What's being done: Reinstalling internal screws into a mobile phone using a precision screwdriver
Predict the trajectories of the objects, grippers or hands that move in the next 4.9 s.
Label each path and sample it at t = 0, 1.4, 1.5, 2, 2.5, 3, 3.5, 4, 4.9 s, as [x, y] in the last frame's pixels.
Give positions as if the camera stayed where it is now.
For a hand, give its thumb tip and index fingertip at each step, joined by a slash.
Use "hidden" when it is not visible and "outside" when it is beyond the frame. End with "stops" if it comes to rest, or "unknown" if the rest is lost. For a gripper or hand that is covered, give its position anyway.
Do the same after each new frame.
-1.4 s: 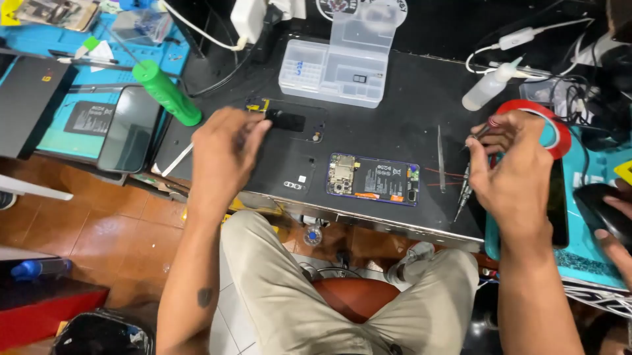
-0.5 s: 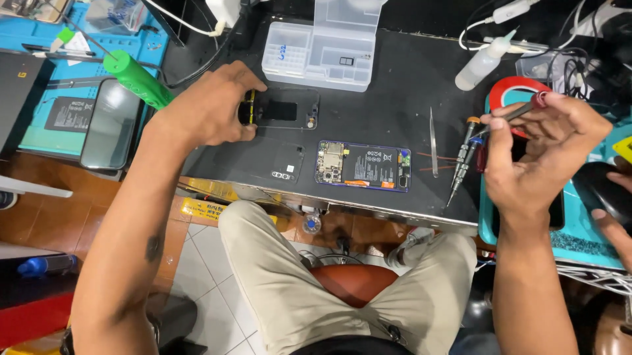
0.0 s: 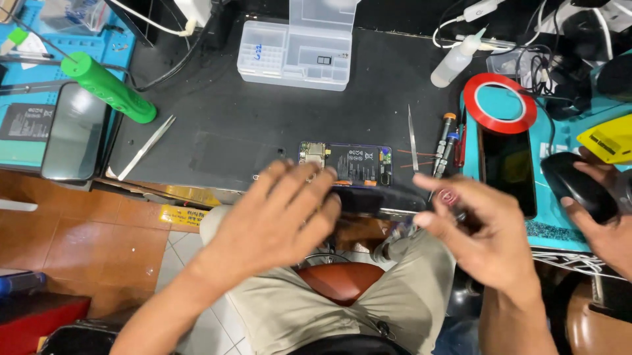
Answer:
red-capped precision screwdriver: [444, 198] [351, 179] [347, 176] [345, 177] [349, 174] [443, 209] [410, 192] [400, 169] [396, 172]
black phone inner frame: [360, 200] [278, 280] [273, 283] [251, 277] [242, 269] [342, 169] [354, 162] [350, 165] [353, 172]
left hand: [325, 206]/[332, 200] [252, 315]/[269, 279] [244, 314]/[262, 281] [224, 303]/[246, 271] [233, 300]/[234, 258] [332, 196]/[324, 165] [346, 188]/[338, 155] [344, 188]/[334, 154] [379, 199]/[378, 153]
right hand: [418, 218]/[418, 182] [372, 167]/[338, 155] [372, 164]/[333, 154] [365, 162]/[332, 157] [375, 171]/[328, 149] [425, 201]/[420, 176] [425, 199]/[401, 157] [413, 179]/[393, 151] [413, 181]/[386, 147]

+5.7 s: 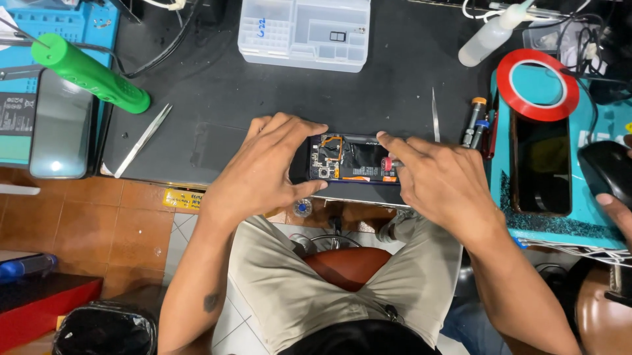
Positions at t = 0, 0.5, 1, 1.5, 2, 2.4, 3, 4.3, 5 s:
red-capped precision screwdriver: [393, 164] [359, 161] [386, 158] [376, 206] [466, 111] [472, 132] stops
black phone inner frame: [355, 159] [349, 159] [356, 172] [343, 193] [340, 233] [332, 254] [330, 275] [393, 283] [409, 282]
opened purple smartphone: [355, 159] [352, 159] [359, 172] [343, 191] [341, 229] [334, 245] [331, 264] [391, 272] [407, 273]
left hand: [323, 189]/[324, 131] [322, 187]/[320, 132] [321, 201]/[320, 149] [364, 218]/[342, 179] [363, 258]/[357, 228] [366, 278]/[369, 258] [374, 314]/[350, 265] [417, 297]/[384, 265] [425, 326]/[389, 261]
right hand: [411, 163]/[383, 133] [376, 155]/[349, 132] [377, 205]/[382, 144] [364, 228]/[383, 173] [469, 123]/[475, 98] [394, 318]/[400, 291] [387, 320]/[401, 322] [435, 290]/[432, 260] [454, 267]/[447, 253]

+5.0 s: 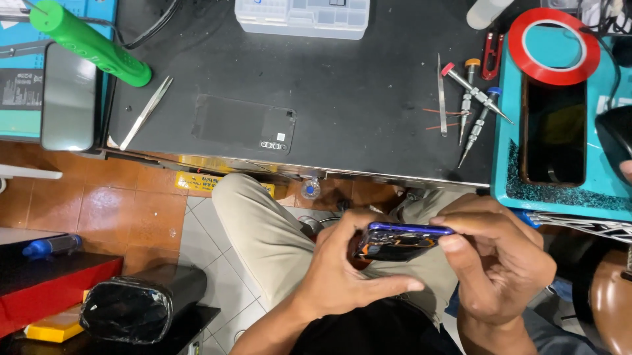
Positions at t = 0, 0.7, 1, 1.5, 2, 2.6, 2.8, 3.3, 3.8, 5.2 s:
black phone inner frame: [401, 246] [401, 250] [400, 249] [399, 250] [397, 252] [387, 252] [386, 254] [381, 261] [387, 259] [388, 257]
opened purple smartphone: [403, 242] [403, 246] [402, 245] [400, 247] [399, 247] [389, 248] [387, 250] [382, 258] [390, 256] [389, 255]
left hand: [417, 289]/[383, 227] [359, 248]/[360, 233] [363, 247]/[356, 236] [300, 228]/[320, 247] [366, 244]/[371, 229] [373, 260]/[380, 229] [389, 260]/[384, 236] [389, 259]/[382, 246] [400, 262]/[392, 244] [369, 234]/[377, 219]
right hand: [446, 229]/[441, 216] [444, 234]/[439, 218] [437, 232]/[435, 217] [438, 232]/[434, 217] [435, 233]/[429, 221] [424, 246]/[420, 231] [419, 251]/[417, 237] [413, 257]/[410, 245] [408, 253]/[407, 242] [398, 218]/[395, 219]

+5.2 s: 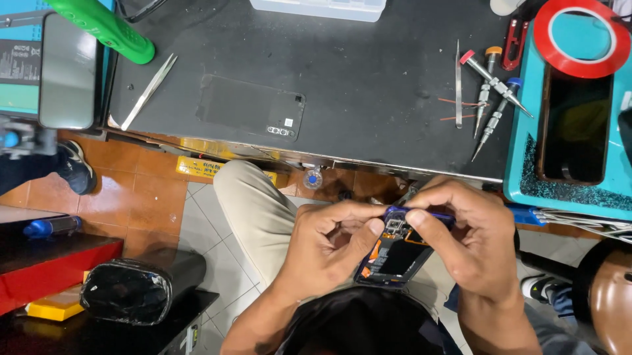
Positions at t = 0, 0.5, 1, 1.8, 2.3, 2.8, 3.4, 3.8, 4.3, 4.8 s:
black phone inner frame: [400, 250] [393, 225] [396, 226] [388, 224] [390, 222] [391, 217] [393, 196] [393, 181] [364, 147] [377, 125]
opened purple smartphone: [401, 248] [394, 223] [397, 224] [389, 223] [391, 220] [392, 215] [393, 195] [393, 180] [364, 147] [377, 125]
left hand: [382, 227]/[389, 211] [364, 195]/[369, 188] [367, 203]/[369, 195] [353, 207]/[353, 200] [356, 220]/[356, 199] [356, 221]/[360, 204] [365, 216]/[365, 220] [363, 212]/[371, 212] [367, 182]/[364, 185] [393, 157]/[401, 166]
right hand: [412, 211]/[409, 212] [411, 191]/[400, 168] [399, 203]/[408, 209] [390, 206]/[388, 195] [397, 216]/[385, 196] [399, 212]/[389, 189] [400, 187]/[392, 173] [397, 171]/[397, 147] [384, 200]/[385, 128] [498, 83]/[504, 84]

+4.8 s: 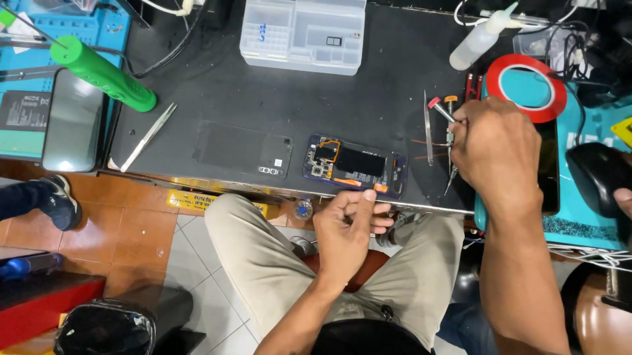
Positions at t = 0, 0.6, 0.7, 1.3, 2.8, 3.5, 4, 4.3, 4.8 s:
red-capped precision screwdriver: [454, 119] outside outside outside [414, 79] [469, 218] [464, 232] [457, 228] [428, 220]
left hand: [372, 193]/[380, 201] [343, 206]/[335, 198] [330, 191]/[315, 178] [341, 175]/[330, 162] [342, 98]/[348, 101] [401, 208]/[401, 205] [402, 217]/[404, 215] [398, 216]/[401, 215] [384, 210]/[385, 210]
right hand: [460, 127]/[466, 127] [386, 7]/outside [375, 6]/outside [388, 5]/outside [404, 90]/[419, 52] [462, 232]/[534, 215] [439, 236]/[506, 240] [433, 236]/[498, 232] [408, 226]/[455, 231]

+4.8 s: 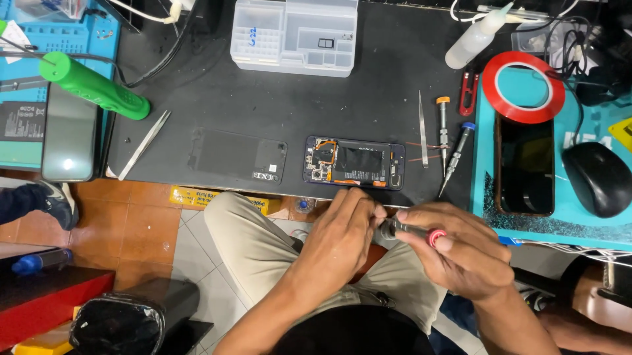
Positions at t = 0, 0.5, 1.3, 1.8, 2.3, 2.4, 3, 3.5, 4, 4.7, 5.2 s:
red-capped precision screwdriver: [415, 231] [358, 148] [327, 143] [331, 135] [334, 134] [334, 131] [334, 138] [424, 61] [364, 91] [354, 186] [372, 201]
left hand: [375, 217]/[376, 217] [325, 160]/[333, 158] [311, 151]/[321, 153] [295, 75]/[300, 66] [328, 31]/[336, 25] [326, 45]/[333, 37] [308, 188]/[311, 137] [307, 189]/[303, 139] [303, 189]/[301, 140] [321, 193]/[311, 179] [308, 210]/[311, 201]
right hand: [396, 235]/[440, 244] [347, 152]/[368, 135] [326, 149]/[332, 134] [327, 148]/[343, 127] [324, 147]/[344, 126] [327, 145]/[344, 122] [332, 146]/[343, 126] [418, 60]/[473, 35] [365, 94]/[394, 72] [344, 188]/[406, 193] [377, 196]/[406, 204]

